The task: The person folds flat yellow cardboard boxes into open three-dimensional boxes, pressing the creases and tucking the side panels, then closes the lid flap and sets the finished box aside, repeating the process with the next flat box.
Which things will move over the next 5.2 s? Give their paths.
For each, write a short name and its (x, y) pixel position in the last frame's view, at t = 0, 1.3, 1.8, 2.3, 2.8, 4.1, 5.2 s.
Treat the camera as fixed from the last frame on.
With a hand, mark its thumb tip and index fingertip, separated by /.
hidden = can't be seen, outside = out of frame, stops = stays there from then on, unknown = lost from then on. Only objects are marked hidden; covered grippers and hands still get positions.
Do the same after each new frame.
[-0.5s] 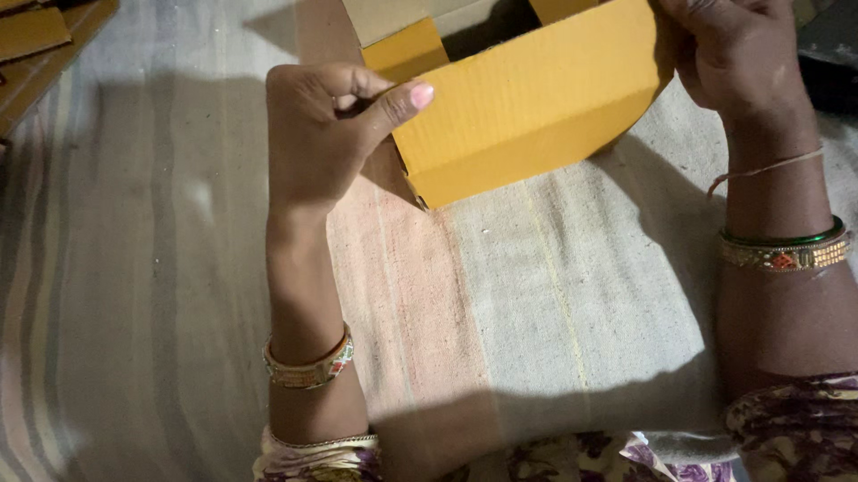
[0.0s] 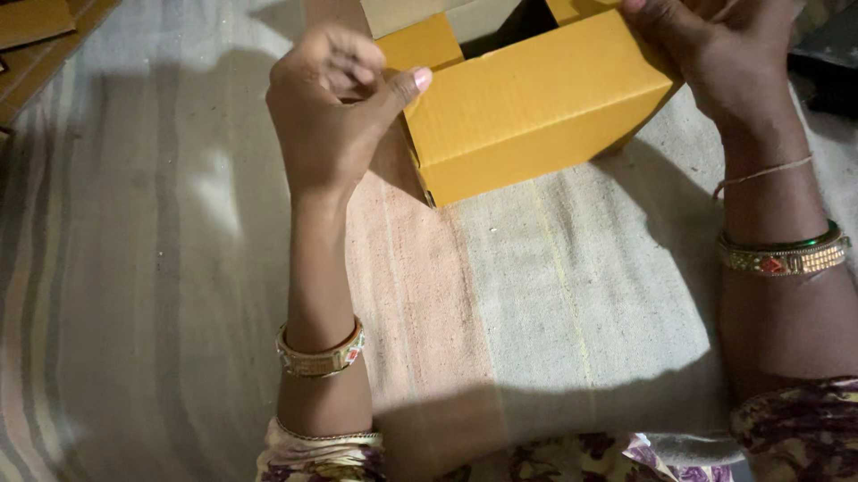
yellow cardboard box: (523, 88) (528, 87) (525, 90) (523, 81) (523, 88) (516, 91) (499, 115)
left hand: (415, 67)/(377, 64) (429, 89)/(424, 71) (428, 89)/(425, 50) (432, 85)/(435, 70) (459, 62)/outside (429, 96)/(399, 25) (438, 117)/(414, 63)
right hand: outside (621, 1)/outside (620, 20)/(617, 13) (602, 28)/(604, 6) (503, 67)/outside (617, 14)/outside (580, 45)/outside

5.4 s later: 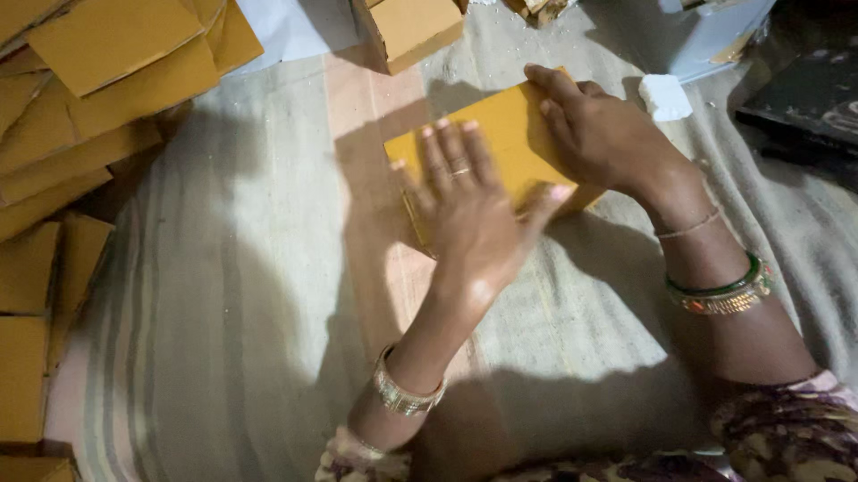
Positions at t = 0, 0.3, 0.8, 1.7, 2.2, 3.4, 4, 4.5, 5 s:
yellow cardboard box: (493, 161) (490, 149) (485, 154) (486, 148) (475, 143) (499, 165) stops
left hand: (555, 189)/(467, 129) (595, 193)/(521, 68) (440, 141)/(355, 120) (417, 161)/(421, 157) (440, 222)/(422, 182) (409, 177)/(413, 151) (423, 196)/(425, 158) (495, 208)/(446, 156) (481, 188)/(456, 164)
right hand: (548, 110)/(535, 67) (541, 103)/(530, 61) (539, 87)/(552, 37) (541, 99)/(542, 62) (591, 72)/(575, 51) (573, 163)/(554, 137) (585, 160)/(575, 147) (579, 160)/(569, 146) (562, 133)/(563, 97)

